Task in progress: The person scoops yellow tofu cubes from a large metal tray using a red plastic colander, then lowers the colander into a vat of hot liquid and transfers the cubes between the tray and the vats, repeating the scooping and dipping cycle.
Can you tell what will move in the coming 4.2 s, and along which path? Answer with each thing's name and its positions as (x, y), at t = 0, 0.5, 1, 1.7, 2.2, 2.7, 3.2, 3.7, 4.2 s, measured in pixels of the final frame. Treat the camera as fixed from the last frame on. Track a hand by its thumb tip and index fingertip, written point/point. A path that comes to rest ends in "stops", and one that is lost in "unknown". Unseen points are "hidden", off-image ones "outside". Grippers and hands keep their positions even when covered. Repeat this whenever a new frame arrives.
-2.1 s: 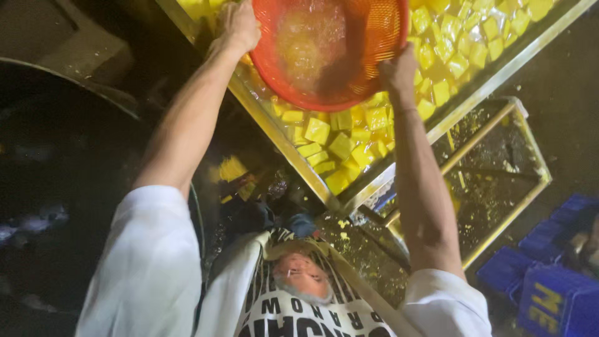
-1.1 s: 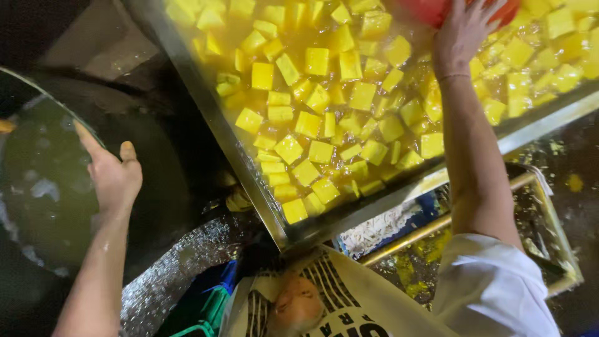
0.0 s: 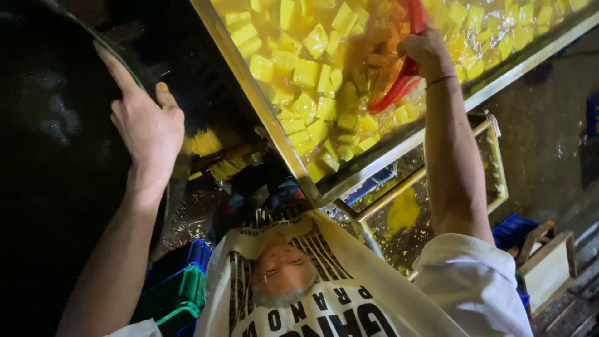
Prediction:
red plastic colander: (398, 54) (388, 39) (380, 19) (369, 4) (395, 2) (407, 10) outside hidden hidden
batch of yellow tofu cubes: hidden hidden (346, 30) (361, 2) outside (395, 19) outside hidden hidden
left hand: (162, 92)/(94, 49) (129, 99)/(51, 64) (123, 93)/(39, 48) (190, 66)/(158, 28) (371, 26)/(353, 21) (353, 79)/(333, 30) outside unknown
right hand: (396, 42)/(407, 29) (410, 7)/outside outside (414, 22)/outside (432, 21)/outside (461, 50)/outside (257, 51)/outside unknown

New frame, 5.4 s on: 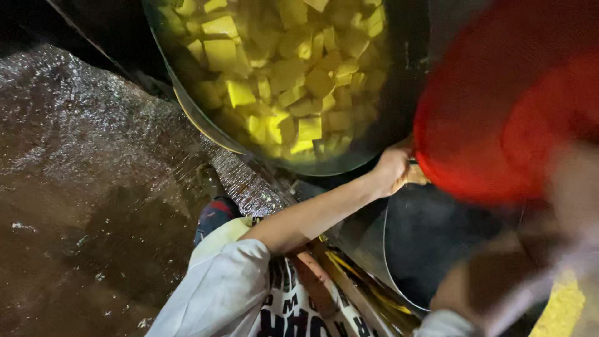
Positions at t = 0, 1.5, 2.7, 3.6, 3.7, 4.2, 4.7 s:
red plastic colander: (515, 103) (416, 221) outside outside outside outside (522, 332)
left hand: (417, 138)/(431, 144) (300, 121)/(300, 96) outside outside (493, 329)/(491, 325) (521, 323)/(538, 315) (470, 288)/(488, 276)
right hand: (489, 157)/(521, 133) (411, 272)/(435, 270) outside outside outside outside (524, 330)/(531, 326)

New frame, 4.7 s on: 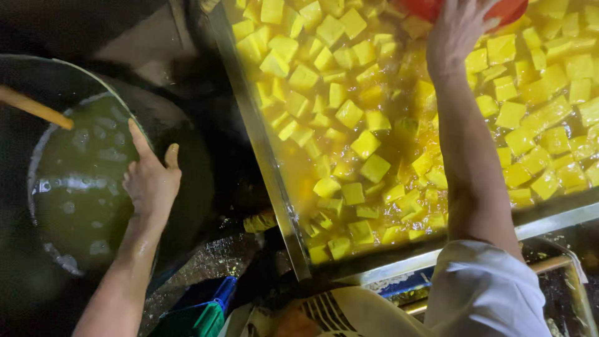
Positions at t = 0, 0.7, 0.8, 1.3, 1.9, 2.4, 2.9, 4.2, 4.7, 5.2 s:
red plastic colander: (459, 9) (483, 83) (480, 94) (449, 157) (422, 146) (418, 134) (396, 120) (447, 153) (438, 147) (404, 131)
batch of yellow tofu cubes: hidden hidden hidden hidden hidden hidden hidden hidden (410, 146) (395, 129)
left hand: (175, 150)/(126, 121) (191, 156)/(134, 130) (198, 155)/(138, 129) (211, 161)/(158, 127) (193, 164)/(142, 133) (185, 163)/(130, 134) (184, 156)/(124, 122) (181, 161)/(127, 126) (181, 159)/(129, 124) (289, 173)/(260, 142)
right hand: (455, 3)/outside (499, 129)/(484, 76) (479, 145)/(481, 90) (412, 156)/(479, 138) (444, 143)/(450, 141) (440, 112)/(455, 87) (433, 121)/(447, 95) (463, 131)/(478, 110) (464, 142)/(483, 119) (458, 151)/(482, 129)

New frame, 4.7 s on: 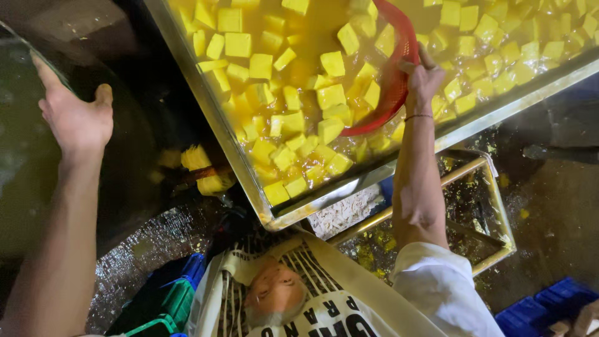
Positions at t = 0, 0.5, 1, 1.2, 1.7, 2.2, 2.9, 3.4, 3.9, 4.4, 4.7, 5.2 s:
red plastic colander: (379, 67) (347, 52) (361, 49) (366, 54) outside outside outside outside outside outside outside outside
batch of yellow tofu cubes: (354, 70) (338, 50) (351, 41) (350, 46) outside outside outside outside outside hidden hidden hidden
left hand: (103, 93)/(19, 42) (233, 84)/(194, 48) (327, 67)/(315, 63) (316, 88)/(310, 77) outside outside outside outside outside outside outside outside
right hand: (401, 58)/(415, 34) (396, 65)/(415, 41) (415, 60)/(424, 31) (435, 72)/(446, 34) outside outside unknown

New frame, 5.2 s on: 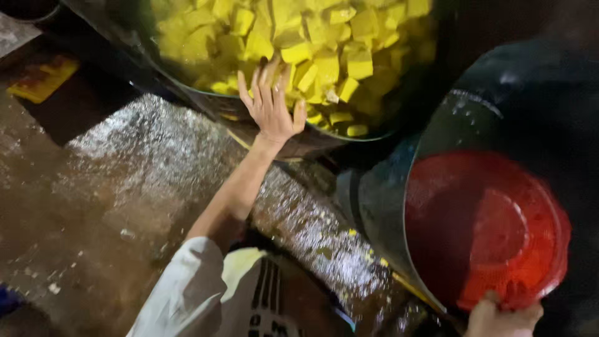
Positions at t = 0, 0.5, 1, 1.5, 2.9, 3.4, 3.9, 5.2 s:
red plastic colander: (487, 229) (483, 227) (483, 227) (475, 229) (462, 258) (455, 277) outside outside
left hand: (301, 96)/(286, 71) (296, 110)/(283, 78) (293, 112)/(281, 81) (291, 111)/(279, 80) outside unknown
right hand: (494, 300)/(515, 299) (492, 300)/(512, 297) (488, 301)/(511, 296) (485, 298)/(510, 293) (497, 297)/(526, 301) outside outside outside

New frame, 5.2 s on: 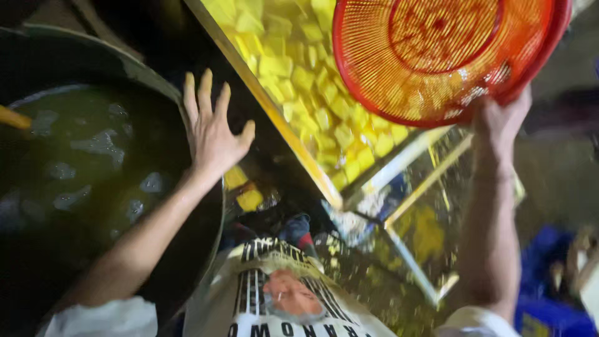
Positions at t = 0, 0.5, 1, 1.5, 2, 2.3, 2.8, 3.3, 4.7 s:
red plastic colander: (447, 47) outside outside outside (396, 21) (403, 49) (377, 75) (371, 74) (393, 58)
left hand: (251, 125)/(228, 87) (187, 139)/(169, 100) (167, 141)/(152, 112) (179, 132)/(154, 100) (204, 128)/(164, 86) (215, 131)/(184, 92) (209, 130)/(177, 96) (171, 138)/(136, 110) (174, 147)/(158, 127)

